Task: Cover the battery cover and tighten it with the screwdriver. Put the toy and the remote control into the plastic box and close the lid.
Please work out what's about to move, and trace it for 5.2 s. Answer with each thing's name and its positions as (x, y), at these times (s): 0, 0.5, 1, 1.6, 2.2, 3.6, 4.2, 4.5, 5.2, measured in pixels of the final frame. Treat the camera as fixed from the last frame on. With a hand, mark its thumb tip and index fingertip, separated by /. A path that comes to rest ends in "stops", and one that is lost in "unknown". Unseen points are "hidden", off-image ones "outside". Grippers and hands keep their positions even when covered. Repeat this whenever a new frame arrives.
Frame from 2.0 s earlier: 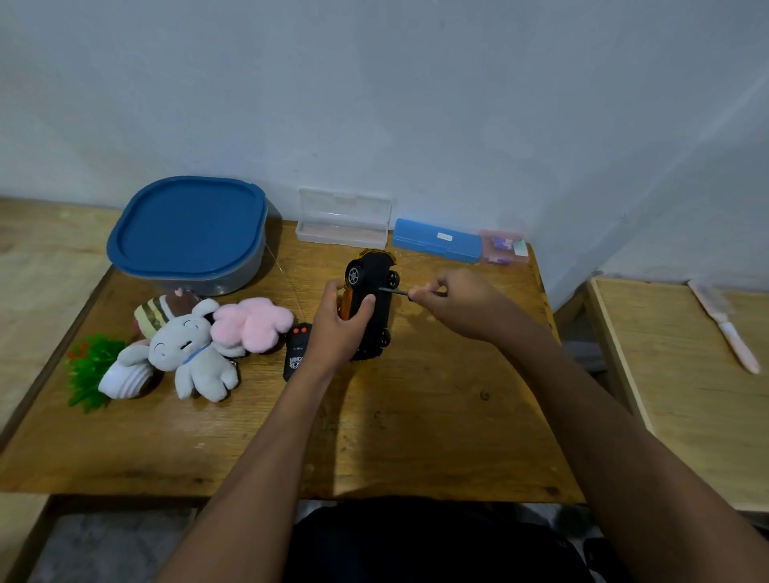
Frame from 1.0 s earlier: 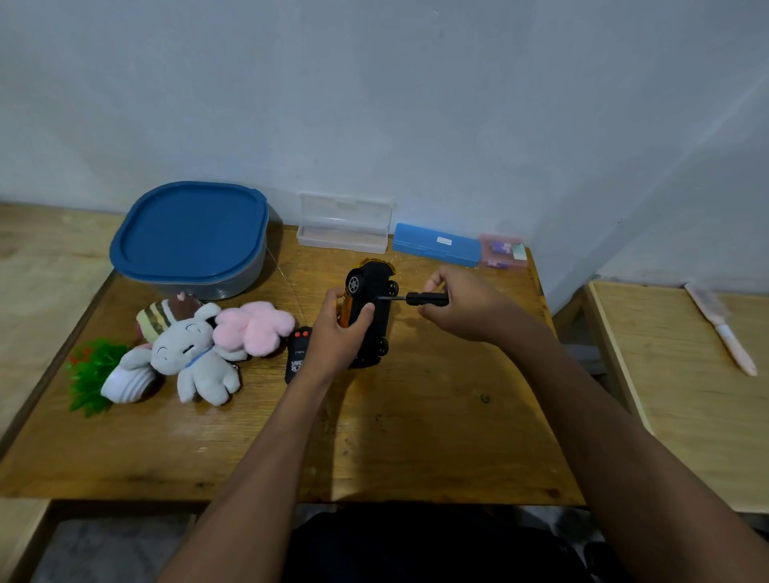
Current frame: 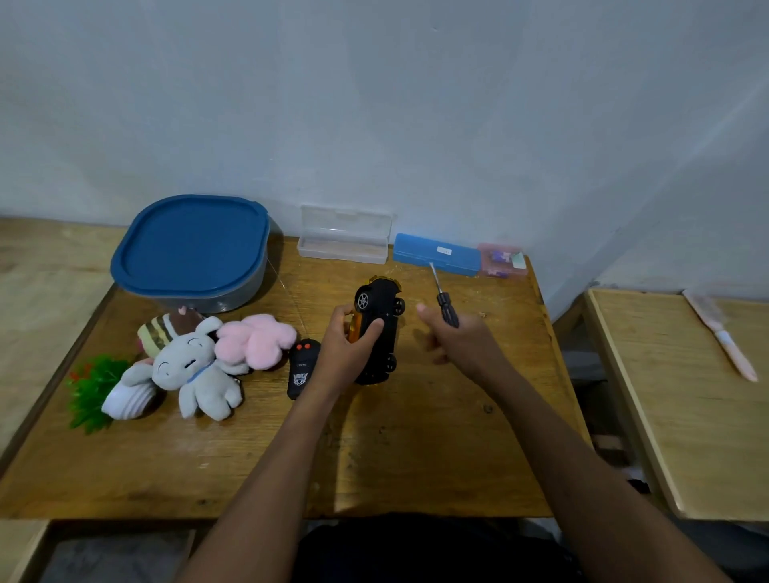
yellow toy car: (376, 329) (394, 331) (410, 326) (414, 355) (420, 356) (404, 330) stops
black-handled screwdriver: (443, 299) (422, 304) (433, 304) (449, 326) (445, 327) (339, 243) hidden hidden hidden
left hand: (379, 317)/(364, 304) (368, 312)/(383, 309) (382, 320)/(389, 320) (414, 335)/(396, 346) (405, 323)/(389, 335) (304, 241)/(312, 246) (303, 245)/(312, 250) (309, 236)/(306, 233) (316, 240)/(300, 236)
right hand: (419, 308)/(427, 341) (379, 337)/(388, 320) (408, 325)/(414, 333) (430, 351)/(434, 350) (426, 344)/(435, 344) (353, 244)/(351, 248) (352, 237)/(354, 244) (353, 254)/(350, 248) (360, 254)/(352, 241)

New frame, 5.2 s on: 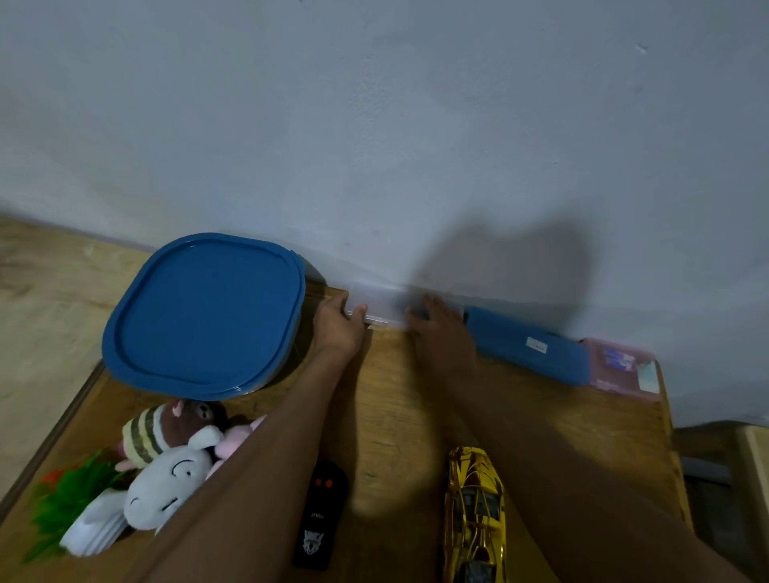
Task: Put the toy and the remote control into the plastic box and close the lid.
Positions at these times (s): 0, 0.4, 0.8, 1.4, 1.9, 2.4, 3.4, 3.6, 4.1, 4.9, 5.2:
blue plastic lid: (204, 315) (204, 315) (217, 314) (215, 314) (179, 298) (151, 307) (53, 345) (60, 341) (46, 349) stops
clear plastic box: hidden hidden hidden hidden (167, 361) (53, 481) (67, 343) (49, 343) (43, 422) stops
white plush dog: (167, 486) (167, 486) (167, 486) (167, 486) (167, 486) (167, 486) (167, 486) (167, 486) (167, 486) (206, 502) (194, 518)
brown striped plush bear: (167, 429) (167, 429) (167, 429) (167, 429) (167, 429) (167, 429) (167, 429) (167, 429) (167, 429) (174, 421) (191, 410)
pink plush flower: (238, 440) (238, 440) (238, 440) (238, 440) (238, 440) (238, 440) (238, 440) (238, 440) (238, 440) (250, 474) (263, 462)
black remote control: (321, 514) (321, 514) (321, 514) (321, 514) (321, 514) (321, 514) (321, 514) (321, 514) (321, 514) (310, 542) (306, 553)
left hand: (363, 304)/(346, 290) (332, 306)/(322, 289) (213, 342)/(114, 306) (206, 345)/(121, 308) (261, 365)/(193, 292) (30, 329)/(53, 328) (16, 385)/outside (57, 387)/(27, 401) (139, 401)/(109, 396) (226, 521)/(200, 418) (221, 495)/(199, 446)
right hand: (418, 332)/(411, 309) (379, 313)/(378, 302) (262, 275)/(293, 276) (252, 283)/(292, 272) (234, 242)/(252, 242) (230, 241)/(238, 252) (264, 327)/(256, 324) (268, 335)/(259, 315) (292, 404)/(310, 377) (245, 506)/(274, 446) (260, 489)/(287, 433)

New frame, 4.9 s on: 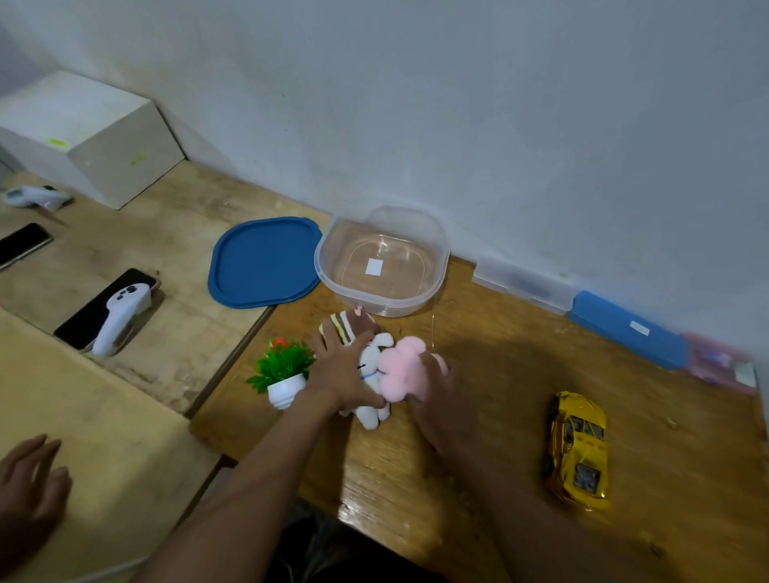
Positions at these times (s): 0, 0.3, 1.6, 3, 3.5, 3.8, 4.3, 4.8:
white plush dog: (373, 382) (362, 393) (365, 377) (347, 360) (401, 286) (381, 286) stops
brown striped plush bear: (346, 327) (355, 323) (369, 322) (376, 306) (376, 234) (382, 238) stops
pink plush flower: (408, 368) (420, 361) (449, 327) (502, 311) (461, 239) (408, 242) (411, 258) (411, 258)
black remote control: (447, 429) (445, 433) (463, 403) (485, 388) (470, 318) (430, 302) (424, 295) (424, 295)
small plant in white pot: (282, 375) (282, 375) (282, 375) (282, 375) (282, 375) (282, 375) (282, 375) (304, 374)
left hand: (386, 399)/(370, 326) (382, 381)/(365, 346) (378, 342)/(362, 316) (381, 334)/(372, 329) (378, 229)/(357, 221) (345, 290)/(341, 299) (331, 272)/(300, 259) (316, 354)/(294, 337)
right hand: (403, 389)/(424, 354) (418, 378)/(435, 347) (435, 349)/(460, 320) (488, 328)/(529, 309) (450, 257)/(484, 229) (405, 258)/(425, 228) (440, 293)/(447, 259) (433, 295)/(449, 272)

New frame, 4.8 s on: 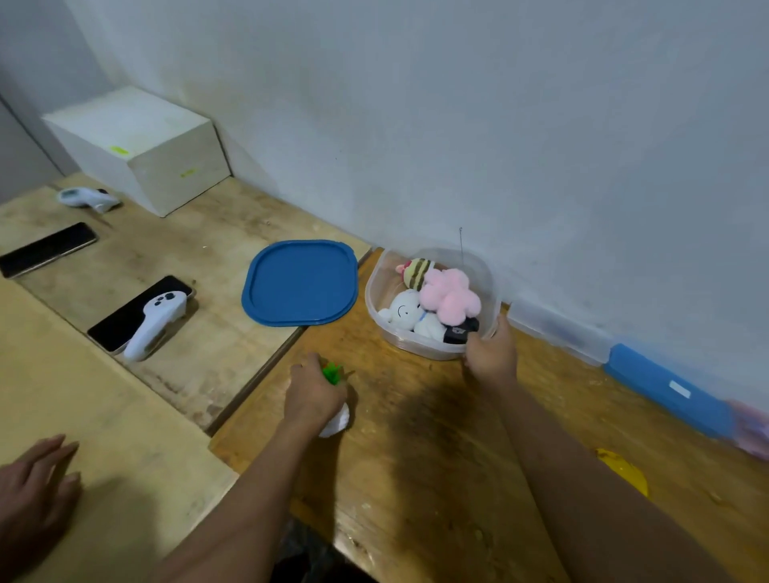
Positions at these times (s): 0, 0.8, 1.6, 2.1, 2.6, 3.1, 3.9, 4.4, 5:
blue plastic lid: (300, 282) (300, 282) (300, 282) (303, 283) (320, 282) (331, 212) (441, 280) (440, 293) (439, 305)
clear plastic box: (433, 302) (440, 295) (439, 295) (430, 300) (425, 298) (431, 288) (439, 324) stops
small plant in white pot: (333, 400) (405, 270) (398, 287) (398, 287) (398, 287) (398, 287) hidden hidden hidden
left hand: (347, 381)/(325, 361) (417, 268)/(403, 254) (387, 259)/(386, 257) (295, 296)/(243, 293) (286, 295)/(268, 304) (294, 205)/(288, 201) (386, 269)/(378, 266) (389, 276)/(387, 272) (394, 297)/(386, 267)
right hand: (471, 333)/(488, 311) (477, 322)/(489, 305) (441, 251)/(440, 254) (469, 300)/(487, 280) (477, 326)/(481, 298) (490, 260)/(493, 254) (500, 273)/(499, 274) (502, 298)/(498, 304) (488, 314)/(511, 284)

